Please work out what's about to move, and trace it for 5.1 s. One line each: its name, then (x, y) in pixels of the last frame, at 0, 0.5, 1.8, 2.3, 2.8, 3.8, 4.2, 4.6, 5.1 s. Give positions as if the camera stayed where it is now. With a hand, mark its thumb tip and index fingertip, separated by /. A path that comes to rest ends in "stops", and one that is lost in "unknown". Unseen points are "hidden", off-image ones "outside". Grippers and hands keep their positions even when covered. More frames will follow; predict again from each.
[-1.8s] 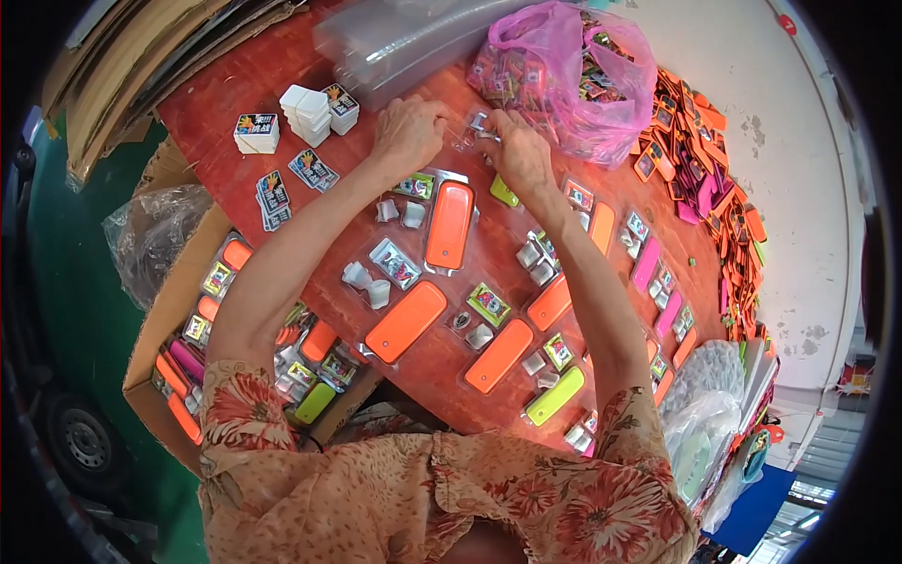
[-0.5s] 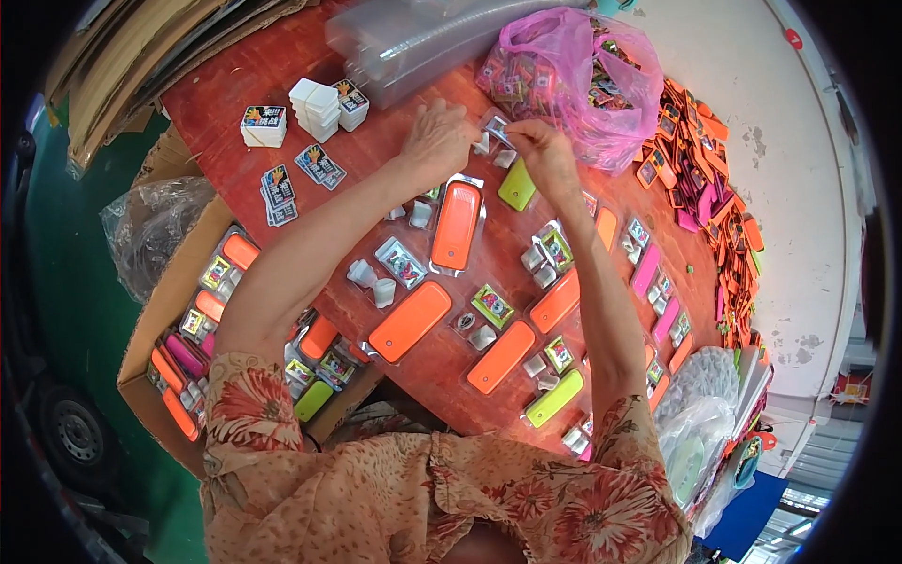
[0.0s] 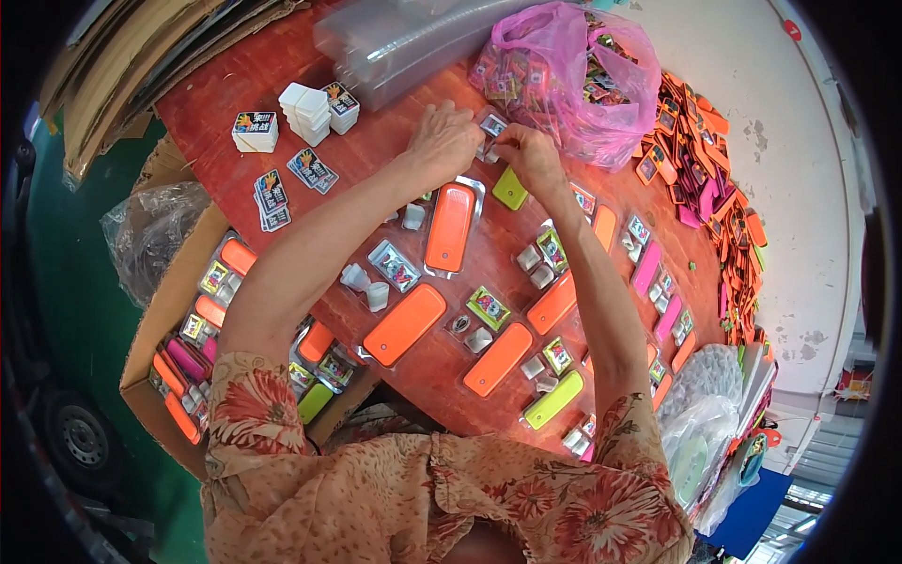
left hand: (467, 143)/(477, 145) (473, 147)/(476, 147) (466, 118)/(471, 115) (387, 134)/(392, 129) (357, 166)/(361, 159) (358, 283)/(360, 259) (363, 287)/(363, 260) (361, 283)/(360, 261) (361, 295)/(362, 287)
right hand: (503, 150)/(504, 142) (501, 145)/(506, 139) (444, 198)/(446, 186) (425, 213)/(427, 208) (411, 218)/(410, 208) (399, 300)/(393, 280) (407, 285)/(415, 274) (409, 289)/(417, 278) (403, 297)/(400, 279)

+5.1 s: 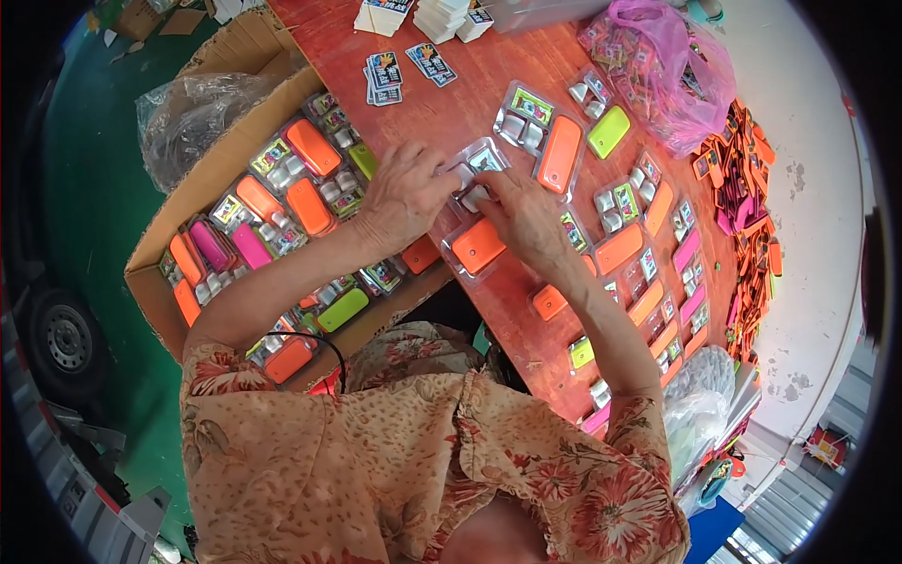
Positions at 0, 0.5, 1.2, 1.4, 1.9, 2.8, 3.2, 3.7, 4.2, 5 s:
blister tray with lime green case: (581, 351) (581, 351) (581, 351) (581, 351) (581, 351) (581, 351) (581, 351) (581, 351) (595, 317) (595, 303)
left hand: (448, 194)/(452, 185) (443, 202)/(445, 188) (453, 197)/(470, 180) (507, 233)/(521, 222) (527, 253)/(530, 240) (521, 246)/(526, 242) (514, 246)/(529, 235) (532, 271)/(554, 261) (563, 298)/(574, 293) (562, 281)/(574, 276)
right hand: (485, 207)/(486, 189) (488, 204)/(489, 189) (577, 251)/(581, 242) (554, 269)/(564, 260) (547, 296)/(553, 277) (542, 274)/(550, 264) (529, 268)/(536, 262) (586, 321)/(592, 306) (571, 335)/(579, 321) (555, 298)/(557, 296)

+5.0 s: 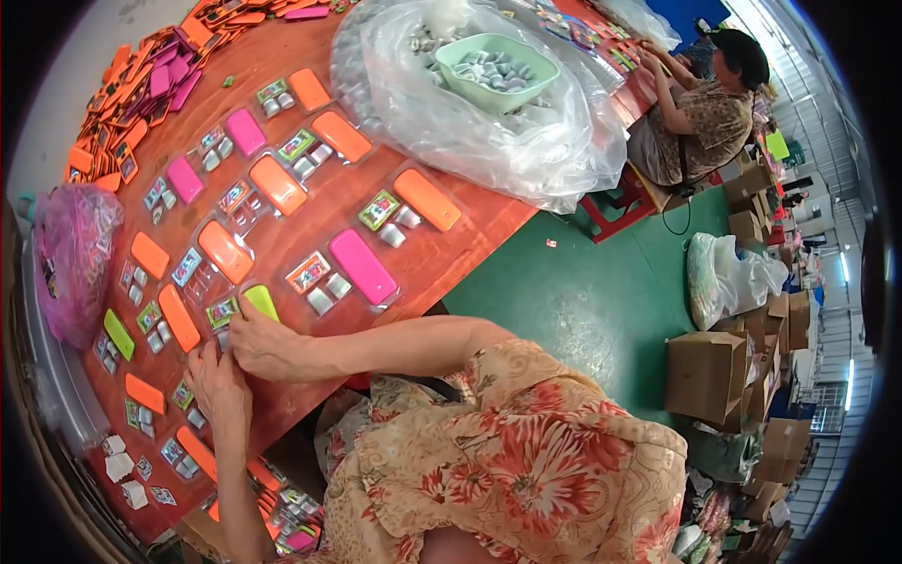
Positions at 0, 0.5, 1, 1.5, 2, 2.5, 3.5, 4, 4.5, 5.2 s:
blister tray with orange case and green packet: (409, 209) (409, 209) (403, 209) (397, 213) (407, 210) (349, 271) (326, 256) (258, 314) (266, 312) (317, 268)
blister tray with pink case: (342, 275) (342, 275) (342, 275) (342, 275) (342, 275) (342, 275) (343, 288) (272, 339) (279, 335) hidden
blister tray with lime green case: (245, 316) (233, 319) (248, 335) (248, 335) (248, 335) (248, 335) (248, 335) (262, 367) (272, 362) (329, 323)
left hand: (231, 366)/(227, 349) (222, 367)/(212, 356) (345, 284)/(336, 264) (357, 235)/(342, 211) (270, 245)/(259, 237) (320, 262)/(303, 254) (298, 249)/(288, 251) (237, 309)/(222, 283) (244, 314)/(224, 296) (280, 284)/(255, 299)
right hand: (253, 359)/(256, 349) (238, 362)/(239, 358) (443, 194)/(441, 178) (432, 196)/(439, 193) (441, 195)/(440, 202) (381, 237)/(385, 236) (355, 211)/(341, 212) (276, 293)/(266, 281) (279, 286)/(274, 252) (353, 223)/(345, 211)

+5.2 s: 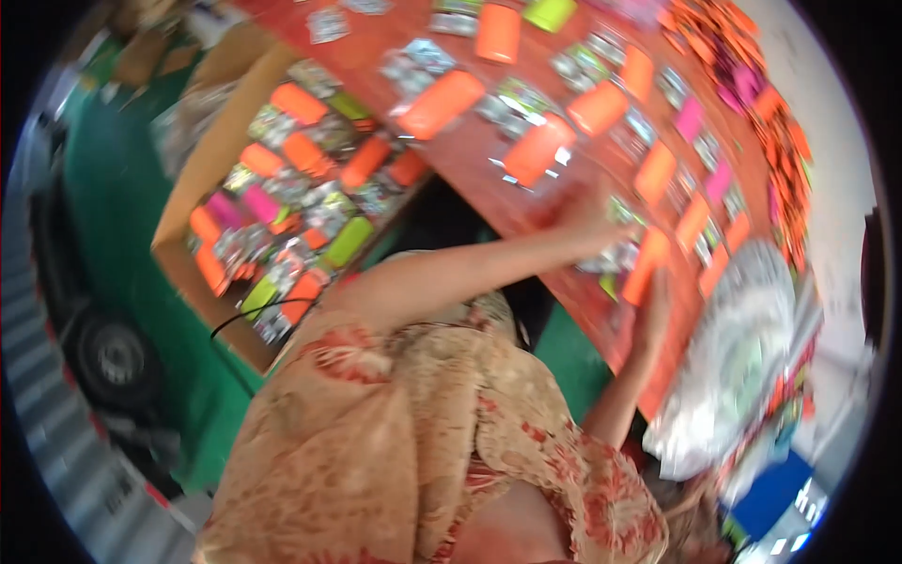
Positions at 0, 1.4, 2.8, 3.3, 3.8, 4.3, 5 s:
blister tray with orange case and green packet: (633, 257) (608, 237) (593, 206) (589, 207) (592, 211) (589, 211) (580, 210)
blister tray with lime green case: (609, 282) (606, 265) (604, 275) (592, 278) (594, 282) (594, 282) (588, 278)
left hand: (633, 228)/(607, 191) (611, 203)/(582, 166) (591, 170)/(578, 160) (579, 169)/(575, 173) (576, 179)/(573, 173) (572, 182)/(569, 177) (562, 177)/(559, 176)
right hand: (654, 280)/(654, 266) (621, 261)/(633, 253) (602, 237)/(632, 223) (595, 238)/(623, 223) (600, 244)/(624, 229) (599, 244)/(623, 227) (600, 243)/(612, 224)

